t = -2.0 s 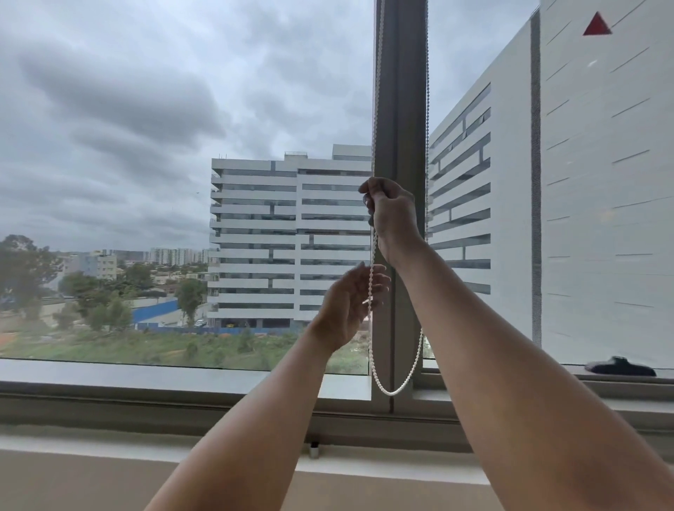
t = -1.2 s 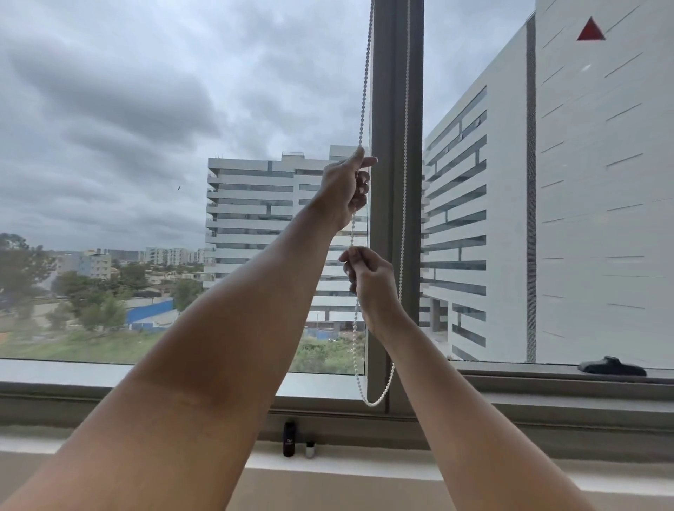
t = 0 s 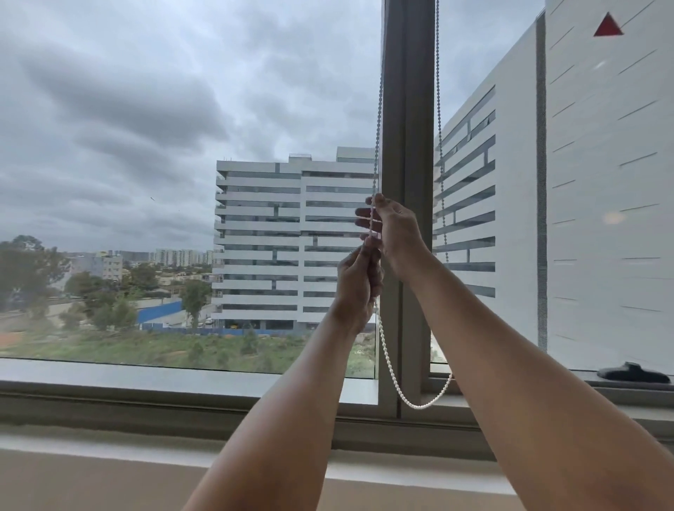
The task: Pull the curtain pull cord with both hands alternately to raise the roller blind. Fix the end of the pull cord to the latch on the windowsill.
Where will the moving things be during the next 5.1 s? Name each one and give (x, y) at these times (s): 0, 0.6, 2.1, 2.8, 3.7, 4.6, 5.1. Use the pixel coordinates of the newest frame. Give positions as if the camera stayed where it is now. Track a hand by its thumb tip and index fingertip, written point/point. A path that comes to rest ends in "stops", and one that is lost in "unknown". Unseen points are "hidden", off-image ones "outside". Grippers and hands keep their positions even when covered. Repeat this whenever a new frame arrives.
white beaded pull cord: (374, 205) (379, 237) (367, 260) (382, 255) (368, 244) (378, 277) (359, 298)
left hand: (368, 240)/(377, 260) (379, 261)/(385, 283) (371, 172)/(381, 191) (373, 168)/(384, 188) (367, 269)/(382, 280) (373, 384)/(385, 385) (333, 401)/(340, 400)
right hand: (377, 196)/(360, 202) (379, 179)/(365, 183) (363, 293)/(351, 301) (388, 197)/(370, 211) (379, 322)/(365, 337) (370, 412)/(364, 406) (344, 418)/(346, 411)

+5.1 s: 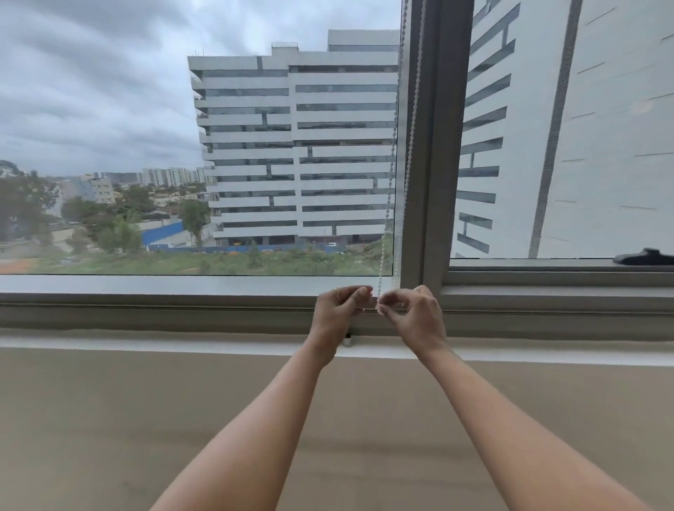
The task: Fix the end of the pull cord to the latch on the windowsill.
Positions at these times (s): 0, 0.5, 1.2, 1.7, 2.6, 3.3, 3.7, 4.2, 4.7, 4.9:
white beaded pull cord: (390, 190) (387, 191) (379, 193) (383, 192) (434, 178) (439, 177) (421, 178) (412, 179) (399, 183) (410, 186)
black cord weight: (336, 330) (336, 330) (331, 323) (333, 320) (394, 317) (397, 311) (397, 309) (399, 306) stops
left hand: (365, 292)/(371, 292) (319, 325)/(320, 324) (329, 331)/(319, 326) (328, 326)/(323, 320) (390, 314)/(388, 302) (395, 306)/(393, 297) (392, 305)/(395, 297) (389, 286)/(388, 293) (391, 285)/(393, 273) (390, 285)/(395, 277)
right hand: (377, 307)/(378, 301) (372, 297)/(373, 294) (366, 288)/(367, 288) (369, 290)/(369, 289) (385, 294)/(389, 293) (385, 287)/(385, 288) (386, 292)/(382, 282) (385, 296)/(378, 285) (384, 295)/(385, 276) (385, 295)/(392, 277)

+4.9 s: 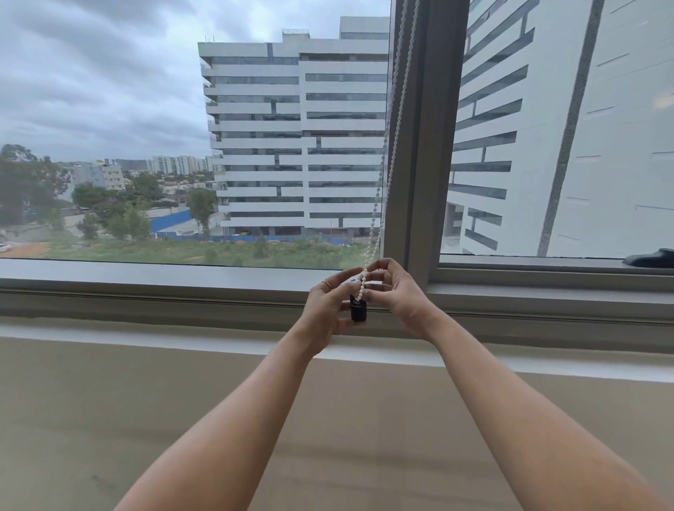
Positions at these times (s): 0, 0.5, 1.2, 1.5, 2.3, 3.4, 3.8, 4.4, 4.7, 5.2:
white beaded pull cord: (388, 169) (374, 167) (371, 173) (373, 173) (331, 181) (353, 171) (348, 168) (367, 166) (394, 162) (398, 157)
black cord weight: (358, 307) (355, 304) (355, 302) (353, 301) (318, 293) (318, 295) (314, 295) (326, 294) (347, 298) (356, 300)
small translucent white cap: (323, 341) (323, 341) (323, 341) (323, 341) (323, 341) (336, 338) (335, 340) (350, 304) (362, 264) (363, 272)
left hand: (362, 283)/(367, 273) (358, 283)/(362, 277) (358, 286)/(363, 273) (353, 289)/(358, 274) (318, 282)/(324, 268) (320, 284)/(325, 268) (316, 284)/(321, 269) (333, 283)/(335, 268) (356, 285)/(355, 270) (370, 288)/(369, 274)
right hand: (357, 293)/(365, 273) (355, 290)/(346, 280) (348, 298)/(349, 282) (360, 285)/(355, 279) (325, 341)/(311, 332) (337, 337)/(342, 342) (335, 335)/(340, 342) (346, 306)/(350, 301) (361, 274)/(364, 258) (369, 276)/(366, 263)

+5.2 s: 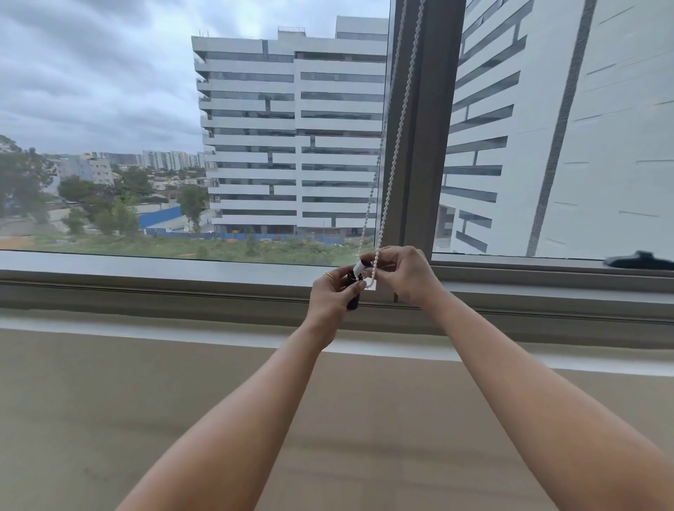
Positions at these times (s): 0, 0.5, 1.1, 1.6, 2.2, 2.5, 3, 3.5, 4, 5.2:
white beaded pull cord: (395, 158) (378, 158) (402, 155) (395, 155) (428, 153) (419, 151) (428, 151) (411, 157) (379, 170) (398, 156)
black cord weight: (353, 294) (354, 297) (358, 300) (360, 298) (359, 297) (357, 294) (358, 295) (358, 301) (363, 318) (379, 323)
small translucent white cap: (359, 268) (355, 272) (357, 276) (359, 273) (359, 272) (357, 268) (358, 270) (360, 278) (365, 293) (380, 300)
left hand: (366, 283)/(366, 269) (368, 286)/(366, 275) (365, 281)/(359, 269) (367, 295)/(358, 268) (368, 293)/(357, 266) (366, 290)/(357, 260) (366, 293)/(358, 269) (366, 301)/(357, 276) (371, 315)/(367, 295) (374, 319)/(368, 302)
right hand: (365, 271)/(362, 259) (362, 271)/(354, 264) (357, 274)/(351, 267) (357, 274)/(355, 266) (354, 272)/(357, 266) (353, 267)/(353, 260) (353, 268)/(357, 267) (371, 280)/(365, 270) (361, 310)/(365, 293) (373, 309)/(375, 301)

